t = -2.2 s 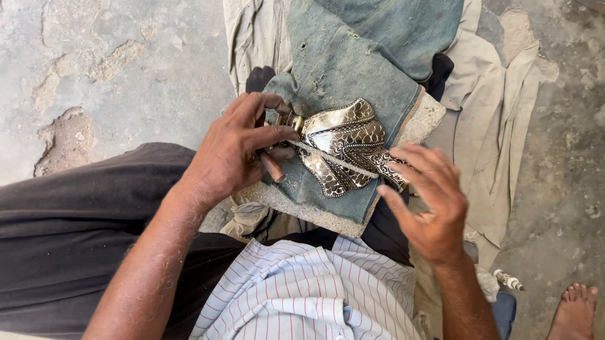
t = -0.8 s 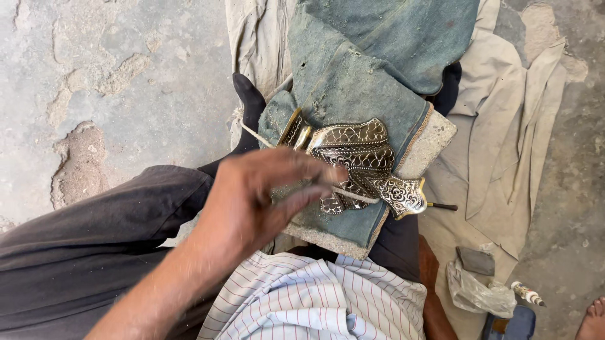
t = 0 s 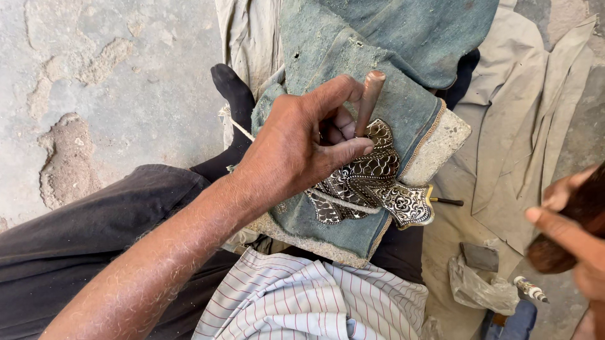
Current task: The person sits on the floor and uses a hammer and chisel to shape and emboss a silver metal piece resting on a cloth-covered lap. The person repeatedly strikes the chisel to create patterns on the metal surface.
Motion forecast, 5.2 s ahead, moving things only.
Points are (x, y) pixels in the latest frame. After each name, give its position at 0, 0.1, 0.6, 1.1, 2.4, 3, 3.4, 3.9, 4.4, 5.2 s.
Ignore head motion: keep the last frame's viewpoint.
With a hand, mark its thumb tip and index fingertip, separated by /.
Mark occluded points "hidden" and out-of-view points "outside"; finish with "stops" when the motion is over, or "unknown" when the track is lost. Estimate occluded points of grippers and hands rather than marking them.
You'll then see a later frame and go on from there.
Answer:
metal chisel: (368, 104) (375, 112) (383, 113) (385, 112) (392, 118) (397, 119) stops
wooden mallet stick: (575, 222) (573, 215) (586, 70) (519, 91) (561, 85) outside (582, 89) (582, 100) (537, 120) (550, 130)
left hand: (371, 149)/(363, 118) (378, 148)/(372, 116) (375, 155)/(375, 105) (376, 153)/(377, 107) (381, 156)/(389, 112) (379, 156)/(388, 112) (383, 158)/(389, 110) (380, 157)/(386, 111) (381, 156)/(388, 112) (379, 156)/(390, 109)
right hand: (533, 215)/(561, 194) (545, 194)/(569, 185) (555, 135)/(565, 120) (552, 133)/(563, 115) (565, 167)/(573, 161) (568, 172)/(578, 163) (564, 177)/(575, 168) (573, 173)/(585, 173) (579, 171)/(601, 185) (572, 173)/(592, 182)

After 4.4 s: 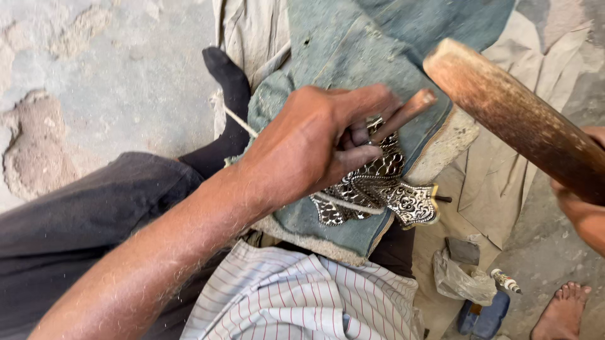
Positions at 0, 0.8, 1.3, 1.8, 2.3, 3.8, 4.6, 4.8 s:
metal chisel: (403, 116) (404, 116) (401, 114) (407, 114) (390, 92) (410, 105) (418, 110) (418, 111)
wooden mallet stick: (525, 121) (537, 132) (594, 87) (603, 85) outside hidden hidden hidden
left hand: (382, 155)/(392, 111) (380, 155)/(396, 108) (381, 154)/(393, 107) (388, 153)/(409, 101) (386, 141)/(380, 99) (390, 150)/(398, 101) (395, 149)/(405, 102) (393, 152)/(407, 104)
right hand: (559, 173)/(577, 187) (553, 175)/(571, 184) (556, 176)/(572, 183) (558, 173)/(572, 177) (562, 135)/(579, 137) (542, 142)/(550, 150) (558, 169)/(570, 162) unknown

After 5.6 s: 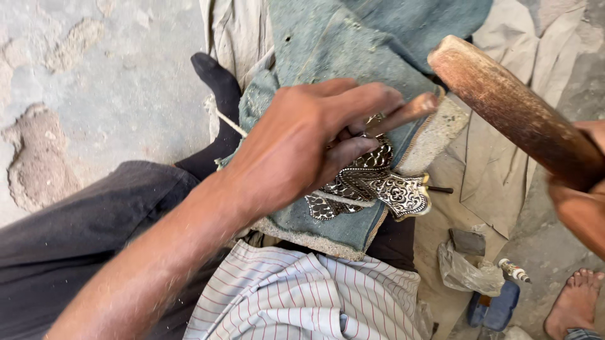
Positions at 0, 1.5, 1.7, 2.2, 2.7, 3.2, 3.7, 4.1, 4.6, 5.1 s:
wooden mallet stick: (520, 115) (564, 112) (551, 112) (570, 141) (514, 139) (576, 122) (563, 112) (589, 134) (519, 134) (568, 111)
left hand: (380, 147)/(402, 94) (375, 160)/(402, 115) (379, 159)/(406, 112) (374, 156)/(389, 121) (376, 152)/(396, 113) (375, 155)/(399, 110) (374, 156)/(398, 109) (376, 153)/(392, 108) (379, 153)/(392, 109) (376, 157)/(401, 110)
right hand: (535, 177)/(547, 168) (517, 208)/(532, 202) (519, 203)/(532, 192) (518, 202)/(531, 191) (529, 195)/(543, 193) (531, 187)/(547, 192) (526, 184)/(545, 192) (528, 183)/(548, 187) (533, 191)/(551, 190) (539, 196)/(558, 190)

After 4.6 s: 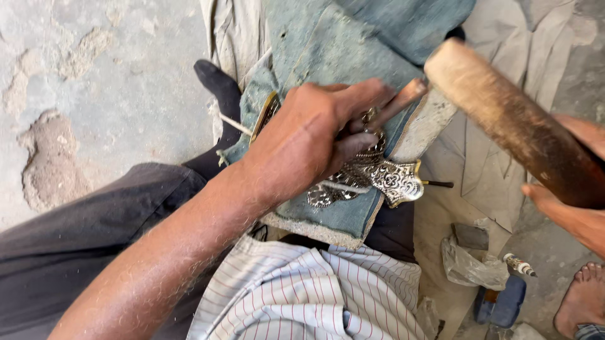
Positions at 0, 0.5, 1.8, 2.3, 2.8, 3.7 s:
metal chisel: (395, 105) (399, 109) (402, 108) (403, 108) (400, 106) (308, 245)
wooden mallet stick: (520, 127) (568, 103) (594, 131) (543, 132) (596, 148) (504, 271)
left hand: (377, 141)/(387, 96) (375, 145)/(396, 97) (376, 148)/(395, 98) (373, 146)/(393, 98) (371, 145)/(384, 99) (317, 270)/(319, 248)
right hand: (537, 184)/(556, 182) (543, 189)/(562, 182) (548, 200)/(564, 181) (546, 202)/(562, 177) (546, 188)/(560, 154) (424, 252)/(448, 236)

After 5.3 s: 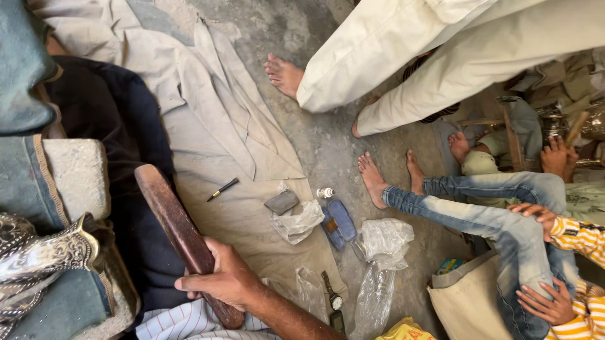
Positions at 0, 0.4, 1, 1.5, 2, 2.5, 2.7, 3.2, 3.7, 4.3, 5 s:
metal chisel: hidden hidden outside (9, 170) (28, 166) (39, 167) (43, 167) (42, 167) (41, 166) (33, 166) (33, 168)
wooden mallet stick: (185, 241) (189, 221) (218, 158) (255, 89) (260, 92) (262, 97) (250, 115) (248, 120) (258, 117) (242, 114) (294, 137)
right hand: (176, 281)/(180, 249) (190, 270)/(197, 247) (214, 208)/(209, 184) (263, 143)/(266, 133) (275, 137)/(266, 132) (287, 134)/(288, 132) (285, 135)/(287, 134) (275, 138)/(281, 134) (274, 137)/(280, 133) (270, 136)/(276, 128) (280, 143)/(284, 132)

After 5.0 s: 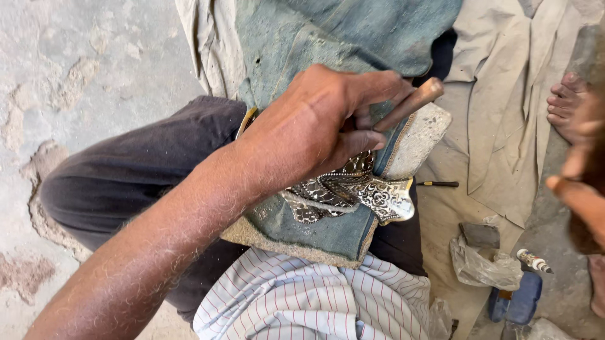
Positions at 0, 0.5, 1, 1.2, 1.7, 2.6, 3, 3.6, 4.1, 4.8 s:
metal chisel: (407, 106) (391, 98) (392, 93) (395, 93) (402, 98) (373, 102) (404, 110) (410, 126) stops
wooden mallet stick: (588, 179) (590, 81) hidden hidden hidden (553, 170) (576, 234) (528, 186) (526, 186) (525, 181)
left hand: (382, 146)/(408, 87) (376, 135)/(375, 96) (374, 138)/(383, 81) (377, 137)/(389, 82) (377, 140)/(397, 79) (364, 148)/(369, 101) (378, 147)/(413, 96) (375, 160)/(414, 107) (382, 158)/(431, 107) (372, 158)/(420, 109)
right hand: (557, 174)/(575, 165) (544, 159)/(561, 146) (477, 151)/(489, 136) (475, 154)/(489, 138) (533, 161)/(547, 143) (517, 208)/(529, 174) (535, 214)/(556, 203) (512, 238)/(529, 218) (508, 237)/(526, 219) (512, 228)/(521, 215)

